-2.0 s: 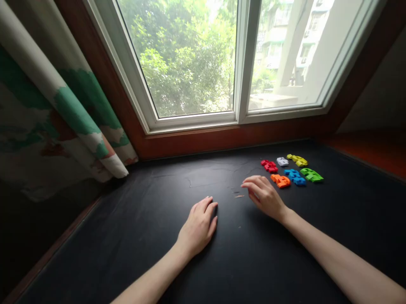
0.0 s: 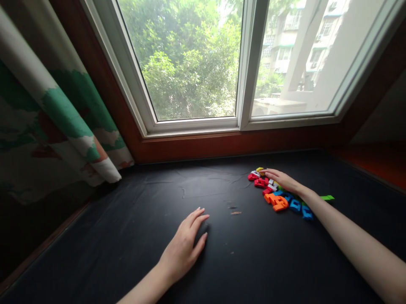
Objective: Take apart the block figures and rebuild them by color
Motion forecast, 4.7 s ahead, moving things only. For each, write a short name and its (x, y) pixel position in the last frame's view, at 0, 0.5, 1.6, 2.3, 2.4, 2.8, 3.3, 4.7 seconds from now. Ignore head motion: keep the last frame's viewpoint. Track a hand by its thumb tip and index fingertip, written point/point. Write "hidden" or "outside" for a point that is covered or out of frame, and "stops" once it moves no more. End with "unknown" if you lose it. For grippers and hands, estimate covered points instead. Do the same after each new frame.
bunch of colorful plastic blocks: (281, 194) (279, 200) (268, 219) (245, 231) (242, 230) (227, 225) (200, 223) (184, 234)
left hand: (202, 234)/(209, 217) (220, 211)/(223, 200) (249, 245)/(256, 226) (294, 299)/(299, 261) (284, 291)/(288, 257) (207, 242)/(217, 230) (231, 264)/(239, 239) (195, 234)/(197, 214)
right hand: (265, 173)/(260, 173) (271, 178)/(267, 176) (272, 207)/(263, 200) (308, 194)/(307, 188) (300, 201)/(295, 193) (248, 248)/(240, 222) (221, 197)/(220, 191) (204, 212)/(200, 200)

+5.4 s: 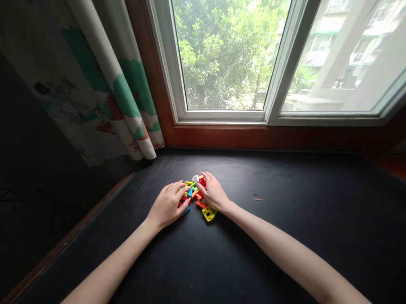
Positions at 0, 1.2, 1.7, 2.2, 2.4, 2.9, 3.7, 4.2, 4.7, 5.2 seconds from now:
bunch of colorful plastic blocks: (196, 196) (162, 193) stops
left hand: (188, 199)/(191, 190) (202, 200)/(205, 187) (229, 207)/(231, 196) (230, 211)/(233, 200) unknown
right hand: (197, 185)/(199, 173) (272, 196)/(266, 193) (271, 205)/(264, 198) (269, 209)/(261, 199) (268, 209)/(260, 199) (267, 209)/(260, 199) (267, 211)/(260, 198) (270, 208)/(260, 199) stops

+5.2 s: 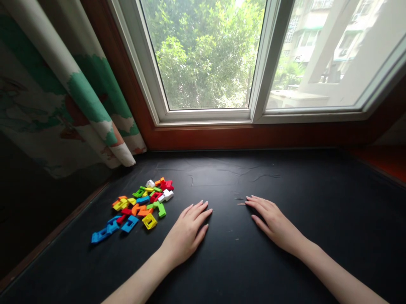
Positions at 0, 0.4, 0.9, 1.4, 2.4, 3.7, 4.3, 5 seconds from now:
bunch of colorful plastic blocks: (138, 206) (138, 206) (138, 206) (138, 206) (147, 203) (188, 200) (192, 204) (197, 201)
white curved block piece: (168, 194) (168, 194) (168, 194) (168, 194) (170, 193) (206, 203) (210, 212) (214, 211)
white rectangular block piece: hidden hidden hidden hidden hidden (199, 205) (203, 212) (206, 212)
left hand: (204, 225)/(214, 212) (204, 225)/(213, 212) (194, 214)/(204, 205) (112, 187)/(122, 184) (140, 178)/(149, 176) (198, 168)/(206, 173) (176, 178)/(186, 176) (182, 190)/(186, 182)
right hand: (254, 215)/(245, 204) (254, 215)/(245, 205) (254, 215)/(245, 205) (254, 215)/(245, 205) (253, 215)/(245, 205) (253, 213)/(244, 204) (248, 209)/(242, 198) (211, 181)/(206, 177)

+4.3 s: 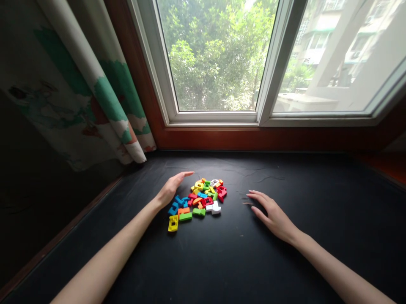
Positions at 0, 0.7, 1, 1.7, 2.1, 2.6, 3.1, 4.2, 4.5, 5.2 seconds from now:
bunch of colorful plastic blocks: (199, 199) (204, 198) (210, 198) (225, 204) (226, 204) (226, 204) (224, 202) (218, 193) stops
white curved block piece: (216, 209) (219, 209) (222, 212) (236, 227) (237, 228) (238, 227) (238, 227) (232, 210) (237, 207) (237, 211)
white rectangular block piece: (209, 208) (212, 209) (215, 210) (229, 221) (230, 222) (231, 222) (230, 222) (229, 210) stops
left hand: (185, 174)/(194, 173) (190, 186)/(194, 179) (198, 180)/(200, 173) (220, 181)/(225, 174) (222, 182)/(229, 183) (217, 199)/(222, 192) (215, 194)/(219, 186) (218, 208)/(218, 188) (215, 206)/(217, 191) (227, 215)/(231, 210)
right hand: (253, 207)/(247, 197) (217, 179)/(213, 176) (219, 181)/(214, 178) (236, 187)/(230, 184) (240, 192)/(233, 187) (238, 197)/(231, 190) (231, 195)/(225, 186) (227, 212)/(223, 190) (230, 211)/(227, 191) (243, 216)/(244, 214)

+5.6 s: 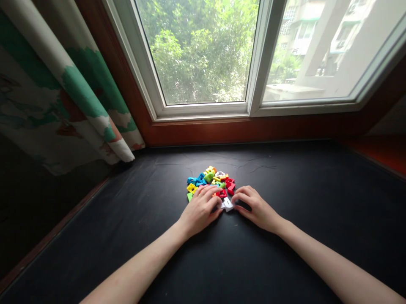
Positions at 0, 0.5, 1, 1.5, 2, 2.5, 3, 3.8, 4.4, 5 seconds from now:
white curved block piece: (229, 205) (229, 206) (232, 202) (235, 201) (250, 186) stops
white rectangular block piece: (223, 204) (223, 206) (224, 208) (227, 217) (226, 218) (226, 218) (226, 215) (248, 197) stops
left hand: (219, 207)/(220, 205) (219, 206)/(219, 206) (220, 208)/(220, 207) (226, 219)/(225, 217) (219, 208)/(221, 207) (226, 222)/(223, 213) (225, 216)/(221, 214) (219, 208)/(220, 209) (219, 205)/(220, 206) (218, 204)/(220, 206)
right hand: (236, 206)/(232, 205) (234, 207)/(232, 208) (234, 209)/(232, 203) (240, 207)/(237, 206) (252, 191)/(248, 184) (252, 189)/(246, 181) (229, 218)/(229, 216) (252, 196)/(252, 197) (242, 181)/(241, 182) (220, 174)/(222, 175)

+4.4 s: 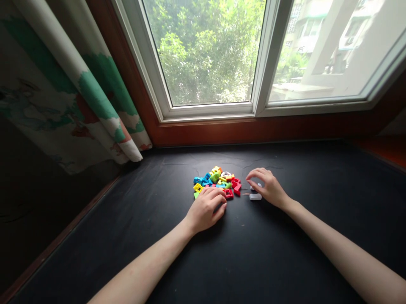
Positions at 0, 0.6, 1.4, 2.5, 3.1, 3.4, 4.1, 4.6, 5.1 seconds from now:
white notched block piece: (226, 175) (225, 175) (229, 170) (227, 169) (233, 162) (240, 183) (242, 206) stops
left hand: (226, 205)/(227, 205) (224, 204)/(227, 205) (224, 204)/(227, 205) (224, 204)/(226, 206) (225, 204)/(226, 206) (225, 205)/(227, 204) (238, 211)/(236, 204) (236, 209)/(235, 204) (240, 212)/(235, 208)
right hand: (248, 180)/(247, 182) (226, 173)/(227, 175) (229, 168)/(230, 169) (227, 169)/(225, 167) (232, 165)/(232, 163) (242, 185)/(240, 177) (247, 209)/(243, 202) stops

